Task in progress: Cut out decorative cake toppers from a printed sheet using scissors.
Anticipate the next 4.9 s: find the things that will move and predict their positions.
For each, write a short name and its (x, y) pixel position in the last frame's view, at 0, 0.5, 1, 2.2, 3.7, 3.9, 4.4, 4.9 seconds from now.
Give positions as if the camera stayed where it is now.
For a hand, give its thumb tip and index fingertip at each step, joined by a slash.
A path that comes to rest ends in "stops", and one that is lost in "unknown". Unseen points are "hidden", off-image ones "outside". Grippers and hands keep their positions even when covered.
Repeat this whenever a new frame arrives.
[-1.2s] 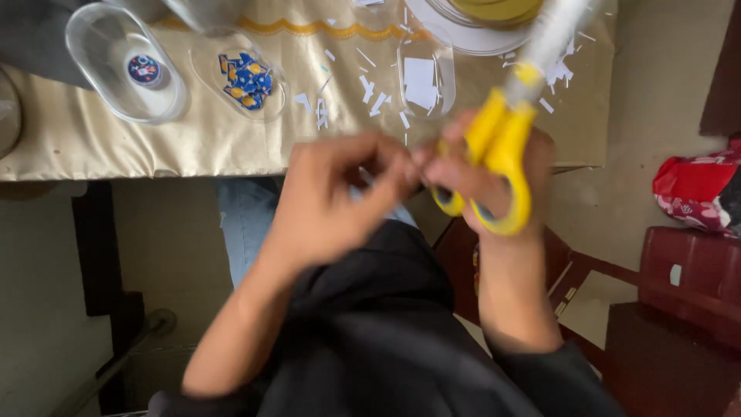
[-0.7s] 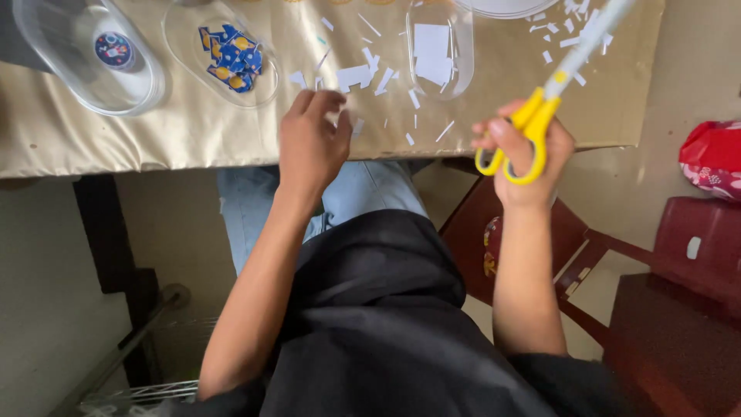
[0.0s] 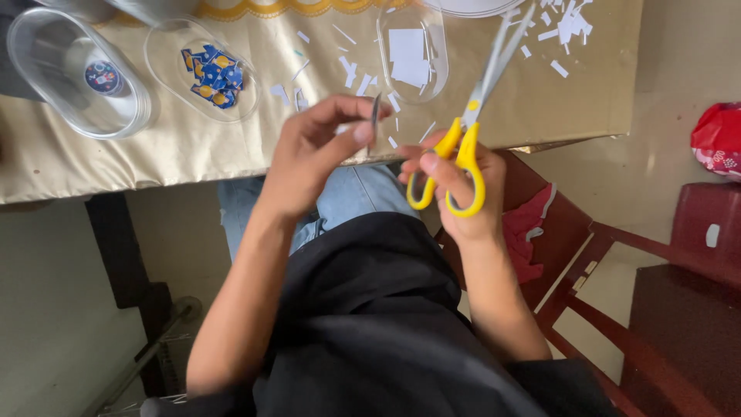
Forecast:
yellow-handled scissors: (470, 116) (490, 127) (427, 253) (437, 258) (520, 188) (527, 132) (437, 218) (394, 233)
blue space-print number 1 paper topper: (375, 116) (378, 177) (357, 179) (358, 190) (384, 234) (391, 222) (330, 169) (353, 182)
left hand: (369, 135)/(370, 119) (380, 219)/(372, 192) (365, 213)/(342, 227) (366, 223)/(339, 246) (376, 252)/(349, 260) (377, 258)/(354, 254) (322, 199)/(311, 214) (332, 211)/(326, 226)
right hand: (429, 159)/(432, 142) (407, 210)/(427, 168) (425, 382)/(401, 247) (456, 396)/(423, 275) (445, 301)/(436, 206) (418, 231)/(443, 182) (440, 355)/(406, 224) (404, 368)/(387, 251)

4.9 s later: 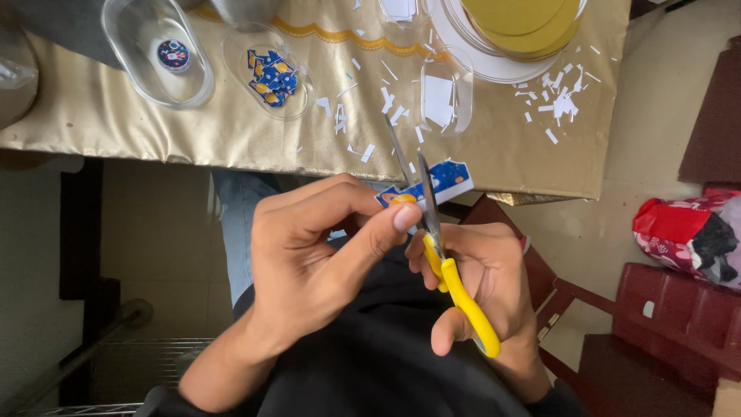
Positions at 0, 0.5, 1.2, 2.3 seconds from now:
yellow-handled scissors: (437, 241) (436, 240) (437, 248) (450, 262)
blue space-print number 1 paper topper: (427, 188) (429, 192) (433, 205) (428, 217)
left hand: (403, 210)/(391, 223) (409, 218)/(393, 223) (399, 213)/(387, 211) (400, 242)/(394, 240)
right hand: (451, 354)/(418, 260) (452, 358)/(415, 252) (474, 367)/(425, 269) (499, 365)/(442, 279)

